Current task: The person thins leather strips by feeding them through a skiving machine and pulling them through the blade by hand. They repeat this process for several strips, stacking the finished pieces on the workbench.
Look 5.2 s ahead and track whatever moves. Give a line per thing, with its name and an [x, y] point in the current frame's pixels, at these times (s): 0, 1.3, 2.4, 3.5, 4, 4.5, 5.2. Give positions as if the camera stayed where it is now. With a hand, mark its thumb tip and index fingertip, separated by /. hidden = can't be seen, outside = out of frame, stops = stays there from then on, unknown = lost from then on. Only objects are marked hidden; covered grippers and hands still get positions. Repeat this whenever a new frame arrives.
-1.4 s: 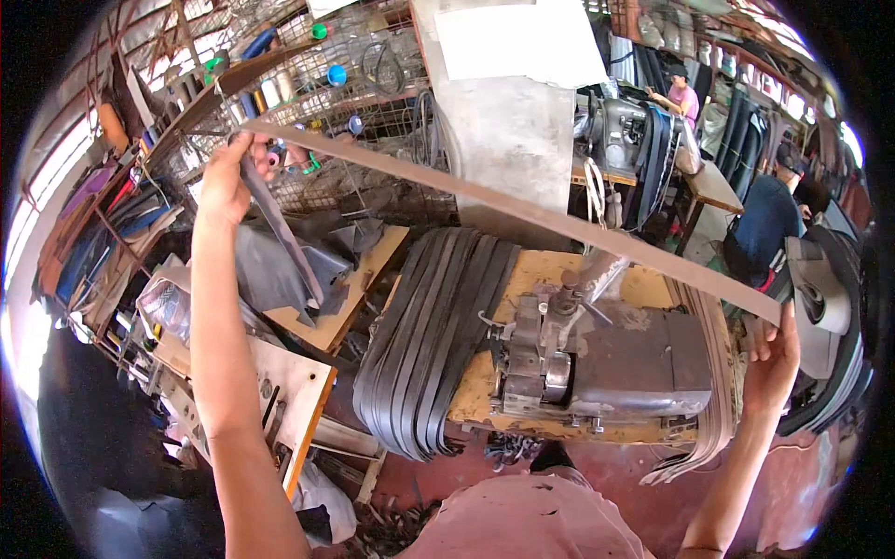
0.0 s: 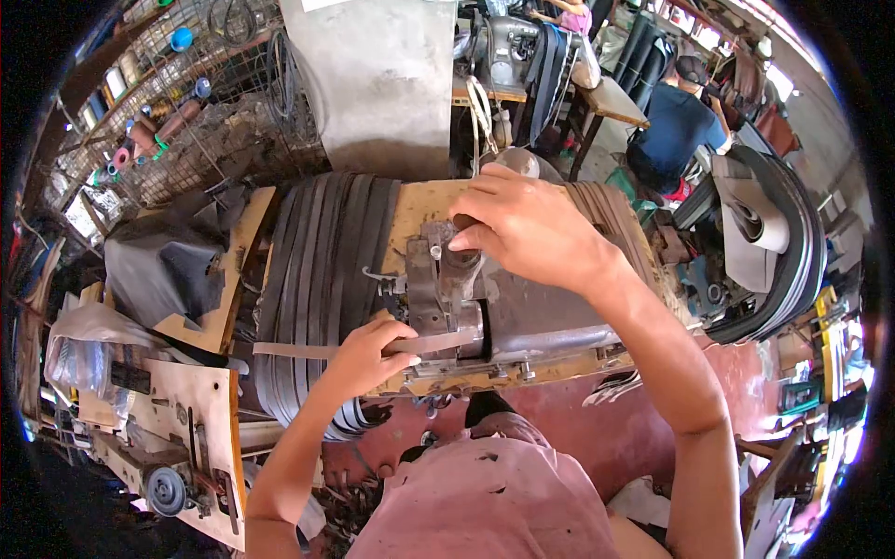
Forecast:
long brown leather strip: [361, 349] [432, 319] [594, 275] [615, 291] [650, 277] [677, 266] [758, 59]
metal skiving machine lever: [492, 231] [504, 257] stops
left hand: [417, 362]/[414, 339] [417, 336]/[418, 309] [578, 312]/[586, 255] [545, 323]/[562, 287] unknown
right hand: [460, 243]/[475, 216] [493, 307]/[511, 323] [760, 214]/[741, 245] unknown

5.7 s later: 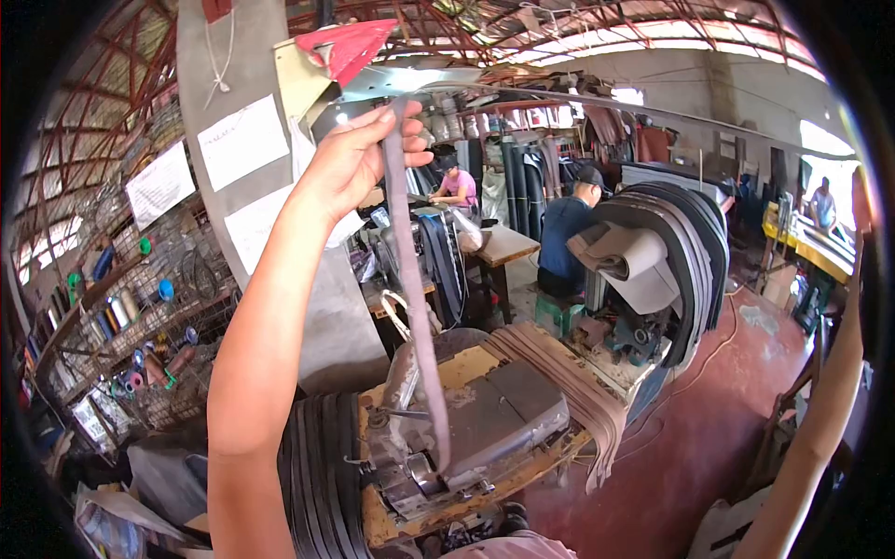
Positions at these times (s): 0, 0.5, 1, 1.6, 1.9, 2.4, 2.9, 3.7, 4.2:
long brown leather strip: [531, 94] [599, 290] [693, 330] [615, 351] [584, 400] hidden hidden hidden hidden
long brown leather strip: hidden hidden hidden hidden hidden hidden hidden [344, 542] outside
left hand: [389, 113]/[415, 109] [486, 301]/[485, 309] [545, 283]/[542, 293] [486, 278]/[477, 278] [591, 413]/[588, 413] [424, 506]/[414, 502] [305, 525]/[297, 527] outside outside

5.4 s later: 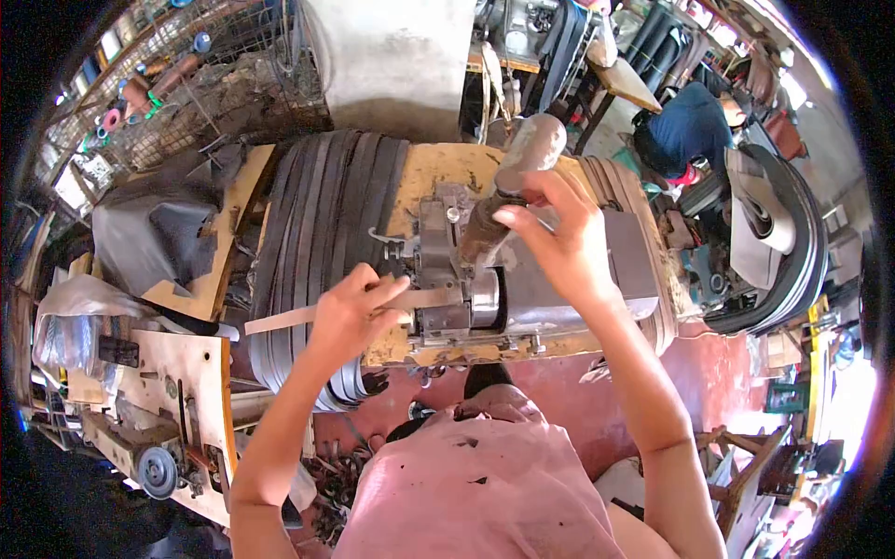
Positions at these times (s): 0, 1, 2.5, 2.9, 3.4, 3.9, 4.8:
long brown leather strip: [366, 305] [400, 289] [445, 287] [440, 282] [472, 285] [583, 265] [591, 288]
left hand: [401, 315]/[404, 284] [429, 300]/[434, 275] [440, 303]/[445, 282] [441, 300]/[436, 281] [443, 304]/[438, 285] [446, 299]/[439, 283] [455, 304]/[452, 283]
right hand: [500, 215]/[527, 189] [580, 188]/[575, 193] [527, 278]/[536, 290] [510, 279]/[514, 290] [584, 219]/[577, 232] [731, 204]/[724, 217] [744, 257]/[738, 267]

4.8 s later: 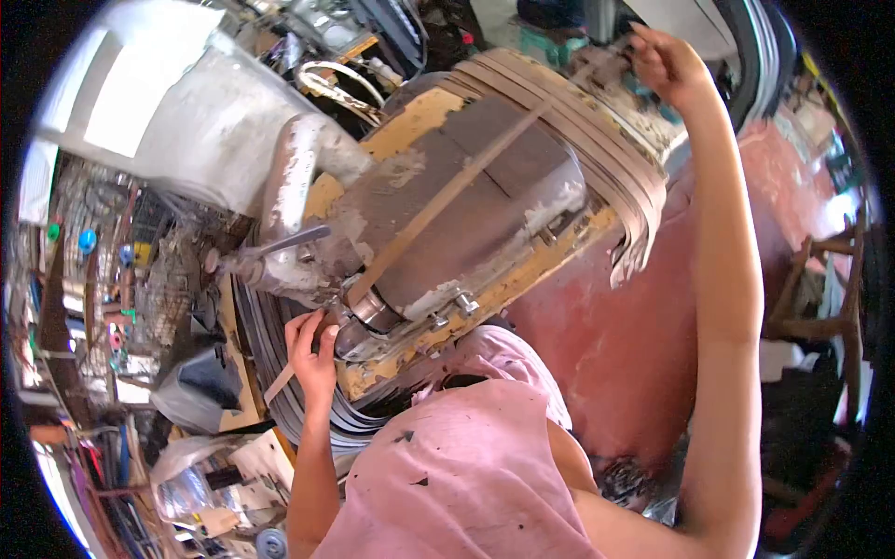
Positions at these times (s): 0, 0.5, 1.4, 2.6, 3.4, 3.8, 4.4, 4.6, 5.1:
long brown leather strip: [413, 235] [382, 273] [310, 315] [319, 315] [382, 283] [346, 280] [406, 229] [447, 202] [491, 368]
left hand: [334, 328]/[321, 313] [327, 330]/[308, 318] [299, 322]/[285, 307] [322, 335]/[302, 324] [388, 259]/[416, 286] [469, 336]/[486, 331] [469, 310]/[467, 307] [456, 316]/[454, 305] [441, 398]/[447, 391]
right hand: [637, 23]/[640, 41] [616, 126]/[627, 104] [366, 282]/[364, 279] [387, 240]/[416, 242] [476, 192]/[487, 193] [347, 273]/[368, 282] [419, 196]/[463, 193] [500, 162]/[511, 160] [634, 317]/[617, 289]

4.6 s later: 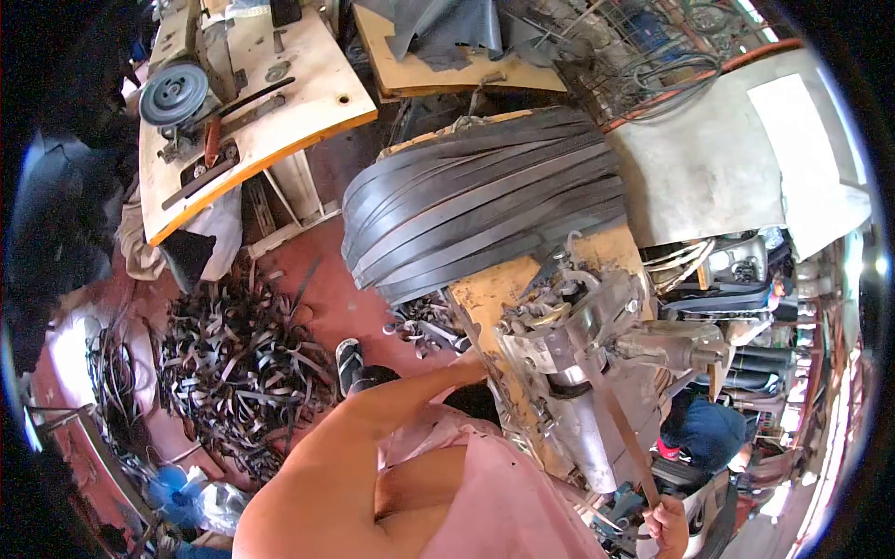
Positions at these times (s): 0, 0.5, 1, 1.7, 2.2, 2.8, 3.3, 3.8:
long brown leather strip: [636, 454] [526, 481] [574, 481] [592, 514] [580, 554] [648, 558] [679, 510] [619, 485]
left hand: [499, 375]/[503, 366] [424, 366]/[425, 364] [519, 497]/[522, 490] [483, 547]/[491, 540] [612, 544]/[613, 534] unknown
right hand: [654, 503]/[655, 511] outside [575, 499]/[556, 467] [597, 530]/[581, 516] outside/[563, 549] outside outside [563, 526]/[573, 520]

